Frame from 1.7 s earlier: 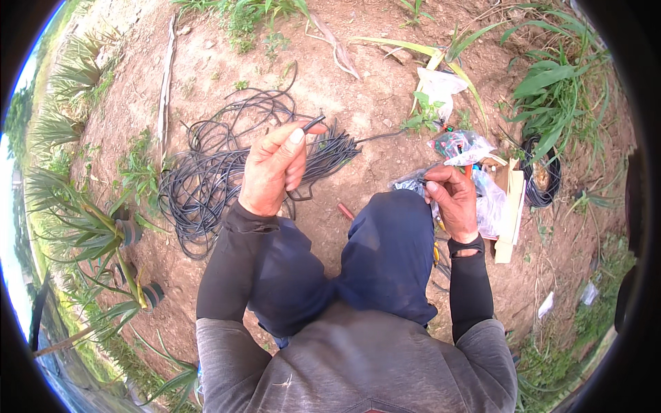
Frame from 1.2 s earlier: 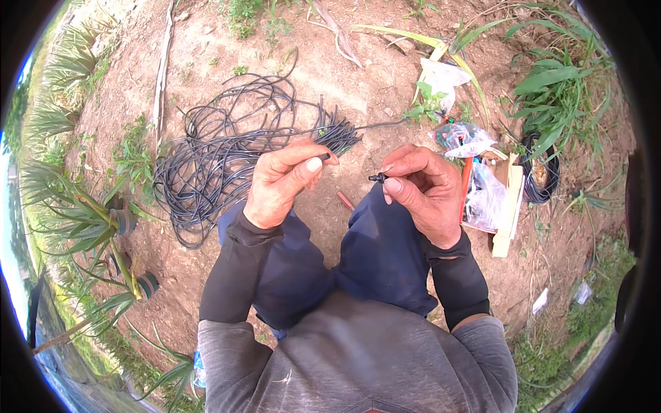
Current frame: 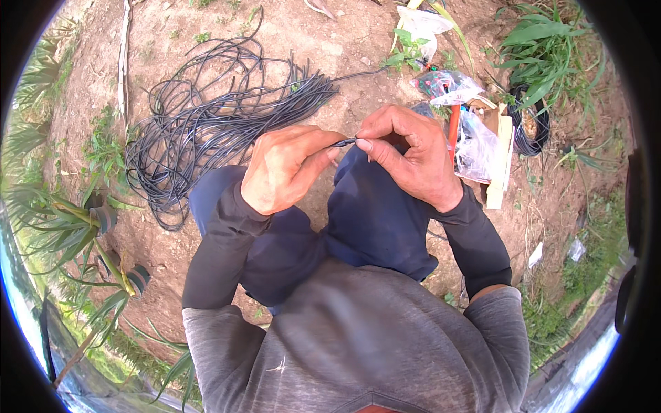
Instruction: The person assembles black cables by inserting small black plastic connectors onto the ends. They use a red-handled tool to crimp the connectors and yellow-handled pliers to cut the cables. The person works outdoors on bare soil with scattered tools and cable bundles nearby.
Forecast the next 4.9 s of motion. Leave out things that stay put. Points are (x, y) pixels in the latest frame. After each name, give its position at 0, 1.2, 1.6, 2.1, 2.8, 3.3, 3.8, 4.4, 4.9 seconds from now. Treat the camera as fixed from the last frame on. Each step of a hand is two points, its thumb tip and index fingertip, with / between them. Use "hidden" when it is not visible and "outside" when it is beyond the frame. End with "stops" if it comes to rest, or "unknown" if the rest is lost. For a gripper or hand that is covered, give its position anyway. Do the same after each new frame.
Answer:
thin black cable: (340, 144) (340, 142) (342, 165) (347, 163) (302, 132) (311, 130) (320, 125) (344, 147) (312, 141)
small black plastic connector: (351, 140) (343, 143) (350, 163) (348, 163) (306, 126) (316, 127) (326, 119) (351, 139) (320, 132)
yellow-handled pliers: hidden hidden hidden hidden (423, 193) (412, 190) (442, 182) (419, 163) (376, 175)
left hand: (329, 150)/(337, 139) (317, 153)/(332, 130) (333, 172)/(339, 162) (331, 169)/(340, 154) (300, 136)/(303, 128) (310, 136)/(314, 131) (320, 130)/(330, 136) (338, 149)/(351, 167) (302, 146)/(319, 162)
right hand: (366, 145)/(367, 138) (352, 146)/(351, 143) (364, 171)/(362, 156) (354, 162)/(369, 167) (432, 200)/(433, 199) (419, 195)/(426, 194) (444, 181)/(450, 167) (413, 203)/(413, 160) (374, 209)/(380, 185)

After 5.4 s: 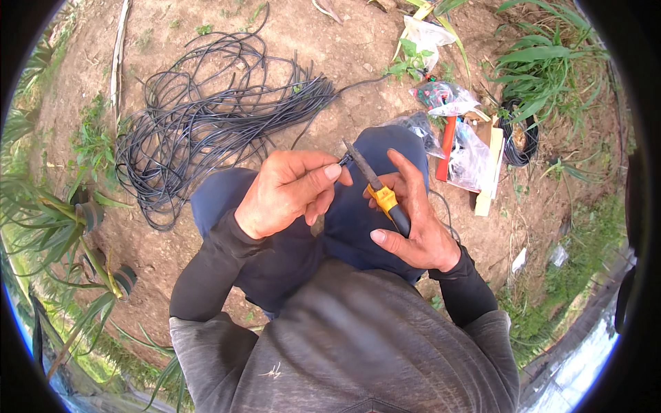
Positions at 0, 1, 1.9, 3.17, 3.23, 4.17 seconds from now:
thin black cable: (341, 162) (294, 149) (289, 150) (344, 151) (319, 121) (544, 88)
small black plastic connector: (348, 158) (350, 186) (357, 202) (352, 147) (324, 113) hidden
yellow-handled pliers: (382, 194) (383, 221) (397, 228) (399, 198) (439, 169) (399, 147)
left hand: (336, 169)/(346, 186) (334, 197)/(339, 188) (343, 199)/(353, 222) (337, 153)/(333, 151) (319, 129)/(319, 141) unknown
right hand: (375, 233)/(380, 169) (385, 245)/(362, 204) (397, 241)/(374, 204) (412, 221)/(397, 157) (439, 197)/(427, 144) (578, 132)/(576, 128)

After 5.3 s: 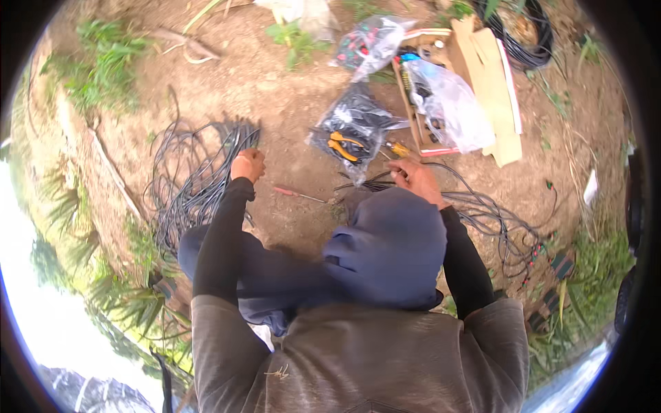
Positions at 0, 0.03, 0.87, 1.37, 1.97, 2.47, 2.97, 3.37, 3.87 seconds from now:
thin black cable: hidden hidden (214, 177) (194, 171) (150, 157) (210, 169) (196, 159) (179, 181) (214, 221)
small black plastic connector: hidden hidden hidden hidden hidden hidden hidden (427, 117) (200, 233)
whitish translucent plastic bag of parts: (450, 105) (450, 105) (450, 105) (450, 105) (457, 91) (450, 92) (458, 97) (426, 129) (426, 129)
left hand: (266, 154)/(263, 157) (252, 155)/(248, 156) (219, 182)/(213, 180) unknown
right hand: (394, 175)/(391, 167) (392, 171)/(389, 162) (359, 170)/(352, 160) (376, 176)/(372, 166) (455, 114)/(456, 103) (421, 94)/(422, 85) (436, 95)/(437, 91) (427, 113)/(425, 121) (201, 235)/(200, 222)

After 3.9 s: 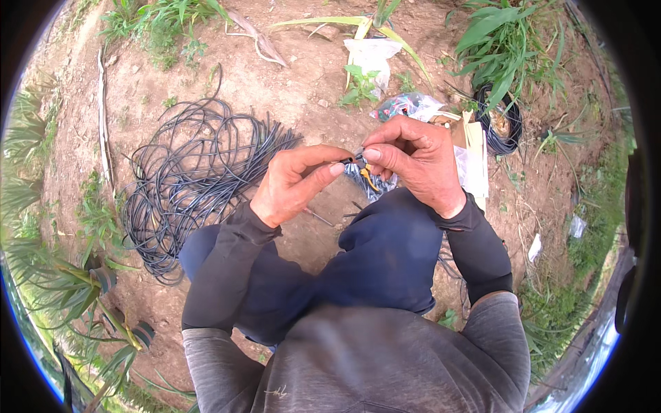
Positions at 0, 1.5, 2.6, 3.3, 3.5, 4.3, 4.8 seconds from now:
yellow-handled pliers: (369, 179) (369, 179) (369, 179) (369, 179) (367, 175) (372, 125) (282, 178)
thin black cable: (347, 161) (343, 167) (258, 218) (266, 216) (277, 157) (261, 149) (244, 153)
small black plastic connector: (359, 156) (346, 166) (252, 165) (288, 157) (280, 147) (266, 139) (246, 146)
left hand: (335, 168)/(347, 158) (325, 171)/(337, 160) (250, 173)/(255, 171) (281, 169)/(291, 173) (276, 164)/(288, 167) (255, 155)/(274, 157) (236, 160)/(257, 163)
right hand: (372, 154)/(366, 146) (358, 164)/(352, 163) (373, 213)/(375, 212) (378, 182)/(385, 174) (371, 179)/(378, 170) (400, 152)/(374, 123) (312, 197)/(314, 181)

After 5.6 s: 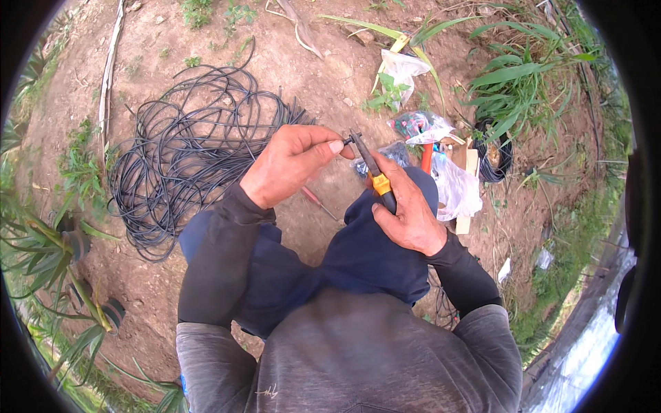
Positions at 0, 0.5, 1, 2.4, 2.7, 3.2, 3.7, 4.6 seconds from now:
yellow-handled pliers: (379, 181) (381, 204) (376, 200) (378, 207) (373, 201) (374, 189) (372, 200) (375, 207)
thin black cable: (344, 142) (347, 168) (267, 176) (343, 172) (343, 161) (345, 149) (342, 161) (318, 193)
small black plastic connector: (352, 138) (355, 164) (354, 158) (350, 168) (349, 156) (352, 145) (348, 158) (348, 170)
left hand: (340, 147)/(348, 156) (348, 175)/(347, 177) (332, 175)/(338, 158) (343, 182)/(339, 179) (336, 170)/(337, 157) (342, 161)/(340, 149) (339, 165)/(335, 167) (333, 157)/(355, 185)
right hand: (380, 209)/(374, 154) (379, 227)/(376, 177) (381, 229)/(373, 179) (383, 233)/(371, 183) (378, 229)/(367, 179) (374, 218)/(365, 173) (377, 230)/(365, 181) (378, 228)/(366, 181)

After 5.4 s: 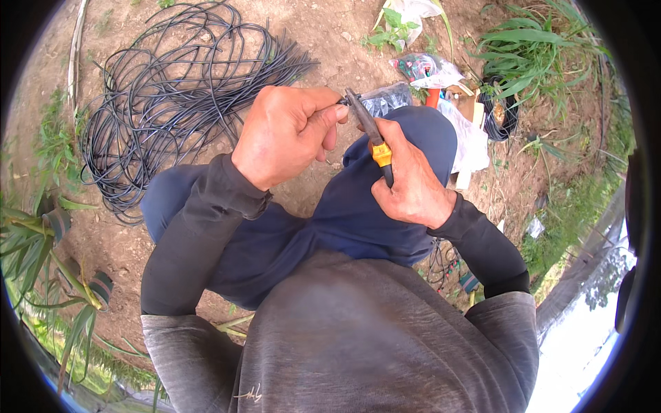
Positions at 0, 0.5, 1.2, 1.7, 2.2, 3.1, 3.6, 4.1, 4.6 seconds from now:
yellow-handled pliers: (379, 151) (384, 132) (374, 144) (370, 144) (366, 144) hidden hidden hidden hidden
thin black cable: (340, 102) (348, 80) (335, 95) (332, 94) (341, 90) (353, 92) (319, 101) (384, 107) (311, 121)
small black plastic connector: (347, 100) (355, 77) (342, 91) (338, 92) (346, 89) (370, 55) (420, 112) hidden hidden
left hand: (342, 112)/(340, 121) (333, 96)/(341, 77) (334, 104)/(331, 91) (329, 105)/(320, 101) (339, 94)/(336, 101) (359, 61)/(378, 80) (413, 109)/(415, 127) (316, 94)/(318, 86) (117, 51)/(118, 50)
right hand: (382, 177)/(371, 123) (381, 172)/(365, 115) (382, 171)/(369, 112) (376, 174)/(362, 117) (376, 174)/(362, 107) (385, 181)/(386, 170) (451, 109)/(439, 96) (441, 131)/(436, 132) (405, 176)/(403, 179)

